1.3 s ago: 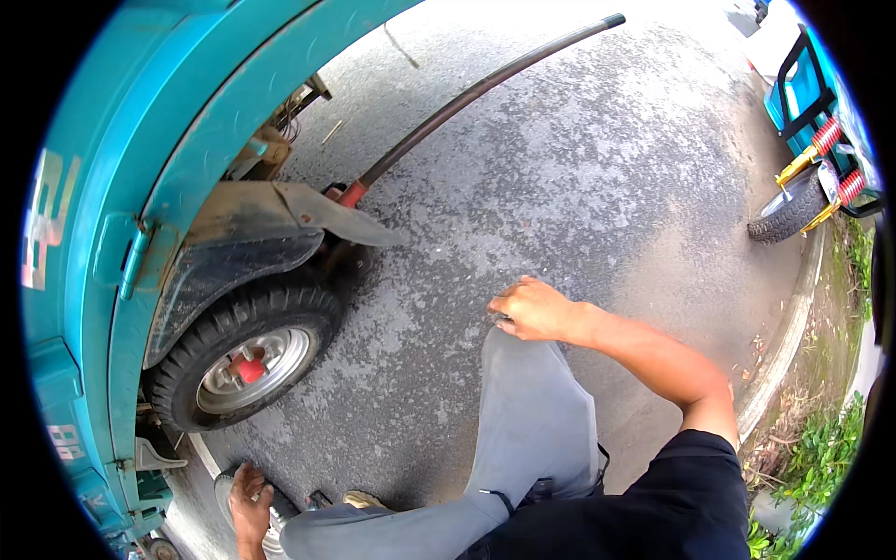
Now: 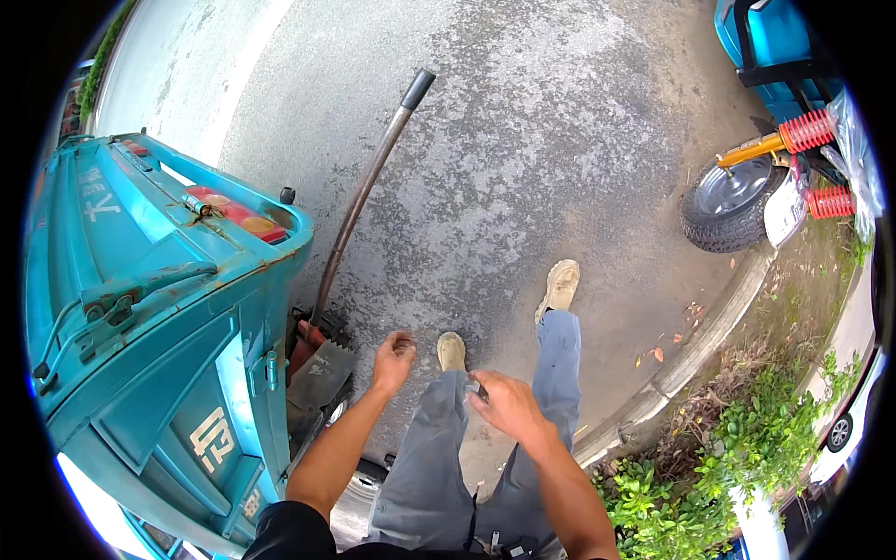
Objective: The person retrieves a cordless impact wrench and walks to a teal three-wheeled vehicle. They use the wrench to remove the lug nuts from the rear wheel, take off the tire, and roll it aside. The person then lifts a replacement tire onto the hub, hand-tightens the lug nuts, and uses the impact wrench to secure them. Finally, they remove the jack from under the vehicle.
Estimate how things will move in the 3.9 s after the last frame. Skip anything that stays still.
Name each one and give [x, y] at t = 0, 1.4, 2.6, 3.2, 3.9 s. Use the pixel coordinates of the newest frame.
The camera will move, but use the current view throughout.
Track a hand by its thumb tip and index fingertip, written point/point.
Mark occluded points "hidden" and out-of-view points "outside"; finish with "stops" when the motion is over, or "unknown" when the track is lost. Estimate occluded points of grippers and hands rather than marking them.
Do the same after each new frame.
red floor jack with long handle: [308, 343] [401, 218] [409, 211] [422, 153] [362, 298]
left hand: [411, 349]/[409, 338] [368, 164]/[377, 171] [399, 141]/[418, 164] [726, 300]/[715, 322] [631, 431]/[632, 423]
right hand: [472, 393]/[476, 377] [410, 125]/[431, 133] [432, 120]/[426, 127] [507, 49]/[493, 46] [572, 7]/outside

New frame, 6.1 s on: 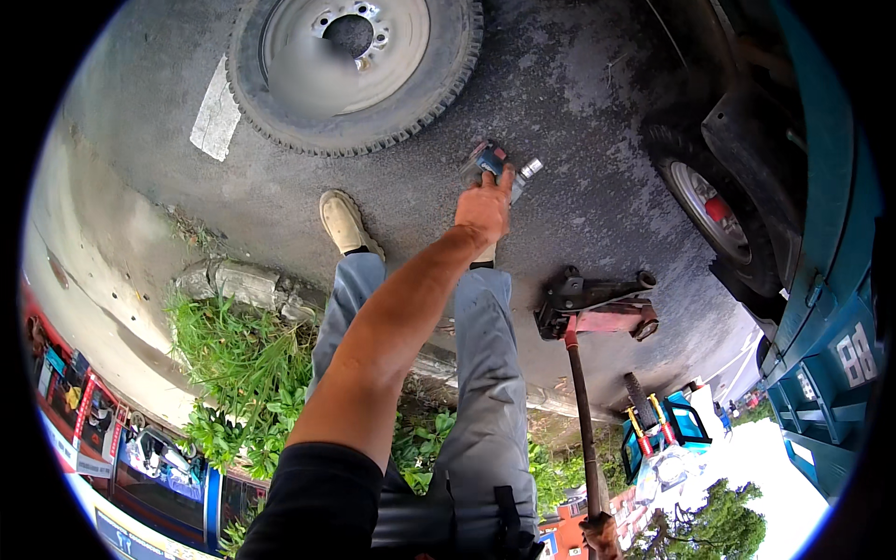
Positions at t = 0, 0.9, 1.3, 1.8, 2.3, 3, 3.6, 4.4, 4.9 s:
red floor jack with long handle: [599, 314] [563, 307] [502, 280] [426, 256] [351, 240] [213, 201] [210, 195] stops
cordless impact wrench: [501, 168] [107, 231] [57, 222] hidden hidden hidden outside [185, 6] hidden
worn tire on grey steel rim: [350, 39] [350, 39] [350, 39] [350, 39] [350, 39] [350, 39] [350, 39] [359, 40] [234, 45]
left hand: [498, 217]/[501, 168] [107, 281]/[89, 229] [47, 268]/[47, 207] unknown
right hand: [582, 521]/[584, 526] [484, 509]/[492, 511] [323, 499]/[345, 500] [170, 429]/[184, 432] [84, 362]/[97, 366] unknown

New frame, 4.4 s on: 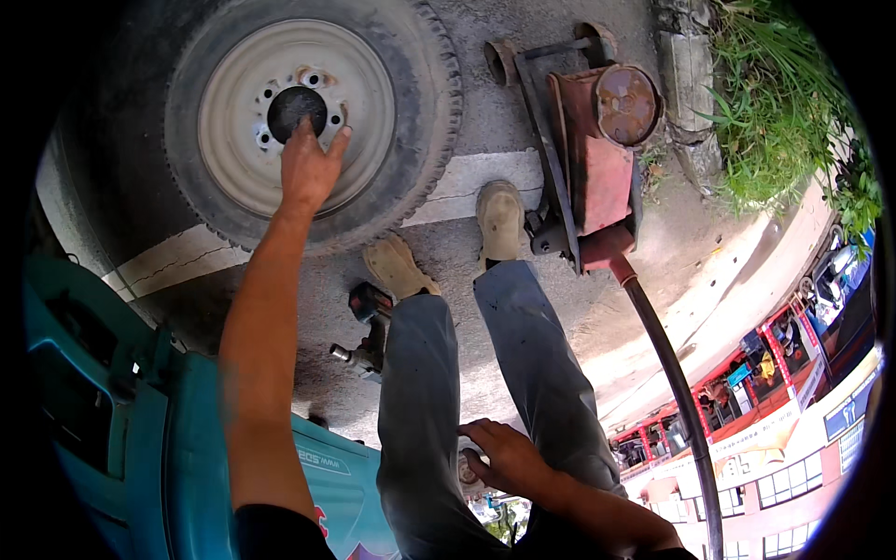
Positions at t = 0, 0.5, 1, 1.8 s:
worn tire on grey steel rim: [301, 115] [360, 244] [631, 336] [642, 179]
left hand: [350, 131]/[322, 125] [352, 234]/[346, 263] [637, 339]/[602, 336] [624, 235]/[626, 215]
right hand: [474, 450]/[465, 429] [494, 433]/[495, 417] [570, 476]/[577, 461] [630, 495]/[641, 477]

